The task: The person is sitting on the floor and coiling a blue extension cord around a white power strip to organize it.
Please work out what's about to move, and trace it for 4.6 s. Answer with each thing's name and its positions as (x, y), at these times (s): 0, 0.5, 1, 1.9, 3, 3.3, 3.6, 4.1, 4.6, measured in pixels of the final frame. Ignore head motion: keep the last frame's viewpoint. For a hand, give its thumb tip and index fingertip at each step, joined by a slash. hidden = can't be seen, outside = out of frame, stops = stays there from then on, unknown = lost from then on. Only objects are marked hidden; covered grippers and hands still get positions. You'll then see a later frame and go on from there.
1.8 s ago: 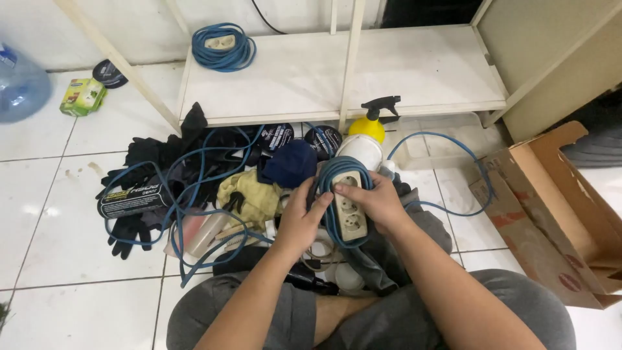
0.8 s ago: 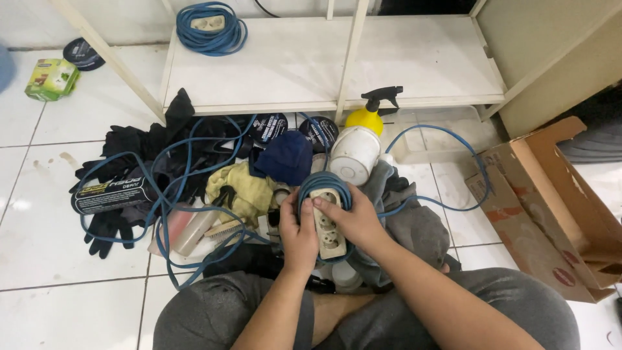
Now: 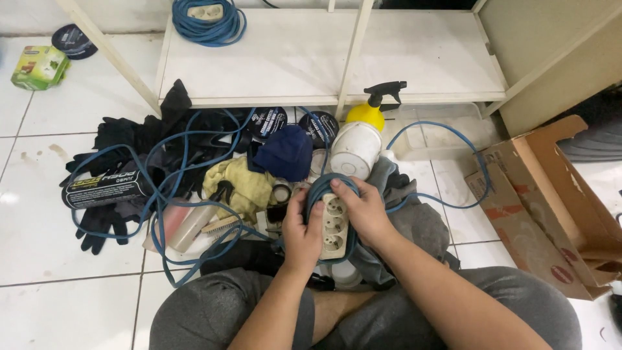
white power strip with blue cord: (332, 223) (345, 202) (350, 199) (356, 192) (332, 190) (329, 215) (333, 223) (334, 221) (330, 219)
left hand: (318, 200)/(311, 190) (336, 203)/(320, 195) (340, 210)/(334, 210) (341, 210)/(322, 206) (317, 199)/(301, 192) (330, 222)/(320, 207) (337, 229)/(329, 211) (332, 221)/(323, 202) (327, 212)/(316, 203)
right hand: (330, 177)/(330, 185) (360, 154)/(350, 166) (375, 149)/(357, 161) (392, 146)/(367, 158) (375, 159)/(357, 147) (316, 225)/(323, 194) (321, 259)/(321, 193) (321, 234)/(332, 221) (312, 231)/(322, 205)

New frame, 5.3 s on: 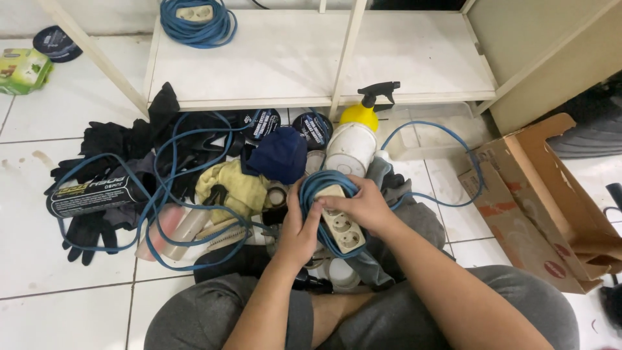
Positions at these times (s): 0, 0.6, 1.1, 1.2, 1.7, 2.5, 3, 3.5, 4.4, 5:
white power strip with blue cord: (336, 214) (339, 206) (350, 193) (351, 193) (353, 191) (340, 191) (343, 195) stops
left hand: (318, 196)/(301, 177) (344, 211)/(310, 199) (324, 199)/(325, 197) (322, 195)/(327, 192) (319, 200)/(321, 192) (321, 205)/(323, 211) (318, 203)/(323, 207) (319, 203)/(318, 177) (351, 232)/(320, 190) (354, 233)/(323, 177)
right hand: (314, 202)/(325, 186) (323, 176)/(332, 178) (352, 155)/(352, 167) (354, 157)/(353, 168) (357, 154)/(356, 163) (358, 152)/(347, 164) (358, 150)/(357, 153) (362, 146)/(358, 155) (351, 147)/(366, 155) (364, 159)/(356, 160)

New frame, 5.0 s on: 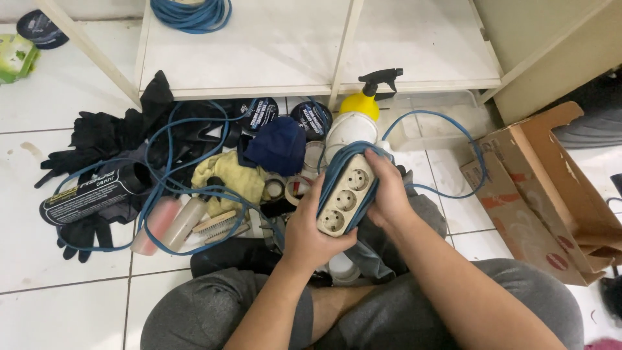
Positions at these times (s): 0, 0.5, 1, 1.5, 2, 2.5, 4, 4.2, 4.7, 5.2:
left hand: (355, 228)/(323, 171) (350, 225)/(314, 169) (351, 224)/(311, 170) (355, 228)/(306, 170) (351, 225)/(297, 166) (354, 226)/(301, 167) (334, 208)/(305, 175) (333, 208)/(303, 176) (339, 210)/(311, 175) (340, 211)/(310, 180)
right hand: (365, 152)/(357, 152) (356, 155)/(352, 145) (367, 149)/(362, 138) (367, 146)/(359, 138) (362, 157)/(351, 138) (370, 154)/(355, 134) (363, 154)/(355, 140) stops

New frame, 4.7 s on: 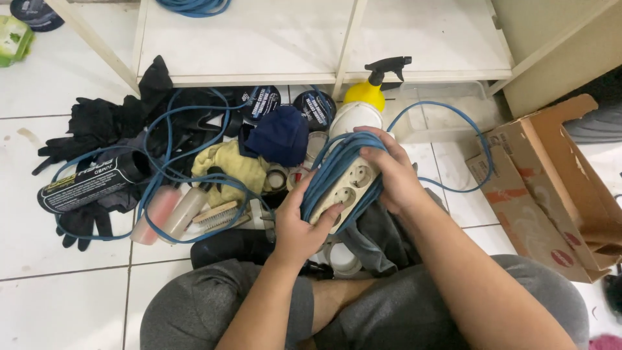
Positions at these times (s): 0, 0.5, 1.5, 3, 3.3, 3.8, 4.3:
white power strip with blue cord: (344, 185) (344, 185) (345, 190) (337, 189) (353, 167) (336, 176) (332, 185)
left hand: (342, 203)/(313, 167) (343, 204)/(313, 171) (331, 187)/(329, 190) (323, 180)/(320, 187) (344, 200)/(318, 174) (318, 184)/(288, 174) (325, 190)/(303, 166)
right hand: (361, 147)/(361, 129) (359, 147)/(359, 133) (354, 152)/(359, 138) (339, 156)/(345, 147) (378, 126)/(371, 128) (370, 144)/(347, 148) (345, 186)/(347, 154)

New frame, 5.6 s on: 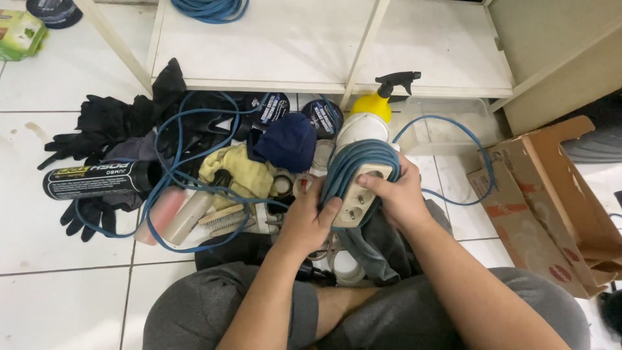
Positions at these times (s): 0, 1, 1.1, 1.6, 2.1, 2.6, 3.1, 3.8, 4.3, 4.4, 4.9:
white power strip with blue cord: (357, 187) (360, 178) (360, 182) (339, 216) (344, 200) (365, 193) (362, 195) (376, 171) (372, 175) (367, 177) (364, 175)
left hand: (340, 191)/(331, 181) (352, 204)/(328, 189) (352, 210)/(330, 195) (351, 234)/(337, 199) (355, 210)/(328, 186) (349, 203)/(339, 180) (348, 194)/(328, 177) (367, 200)/(341, 183) (365, 200)/(333, 184) (360, 200)/(335, 185) (358, 193)/(334, 176)
right hand: (348, 178)/(364, 158) (364, 162)/(378, 137) (359, 189)/(370, 135) (349, 242)/(342, 202) (345, 218)/(344, 184) (354, 206)/(362, 172) (345, 195)/(356, 167) (373, 147)/(377, 152) (390, 147)/(365, 154) (389, 149)/(359, 157) (386, 146)/(353, 158)

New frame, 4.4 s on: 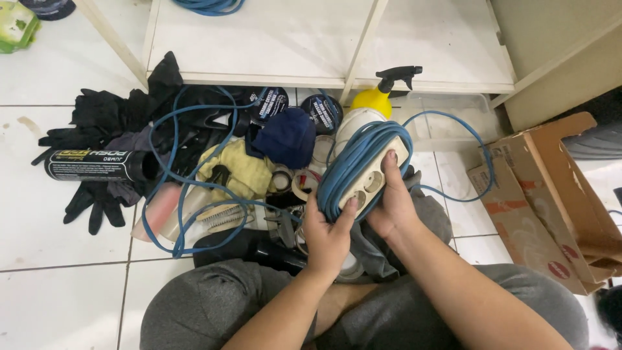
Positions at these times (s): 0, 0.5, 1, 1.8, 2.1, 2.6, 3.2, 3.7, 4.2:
white power strip with blue cord: (367, 173) (365, 171) (369, 170) (362, 169) (349, 178) (344, 201) (356, 196) (377, 177) (362, 172)
left hand: (360, 197)/(334, 181) (358, 190)/(333, 172) (370, 201)/(333, 168) (351, 189)/(335, 181) (345, 197)/(328, 187) (356, 212)/(339, 183) (306, 185)/(314, 192) (311, 182)/(323, 202) (298, 166)/(298, 139)
right hand: (390, 145)/(359, 153) (387, 142)/(353, 154) (396, 142)/(359, 154) (382, 145)/(357, 154) (357, 202)/(359, 140) (344, 226)/(341, 193) (346, 214)/(345, 181) (365, 181)/(372, 153) (351, 158)/(356, 147)

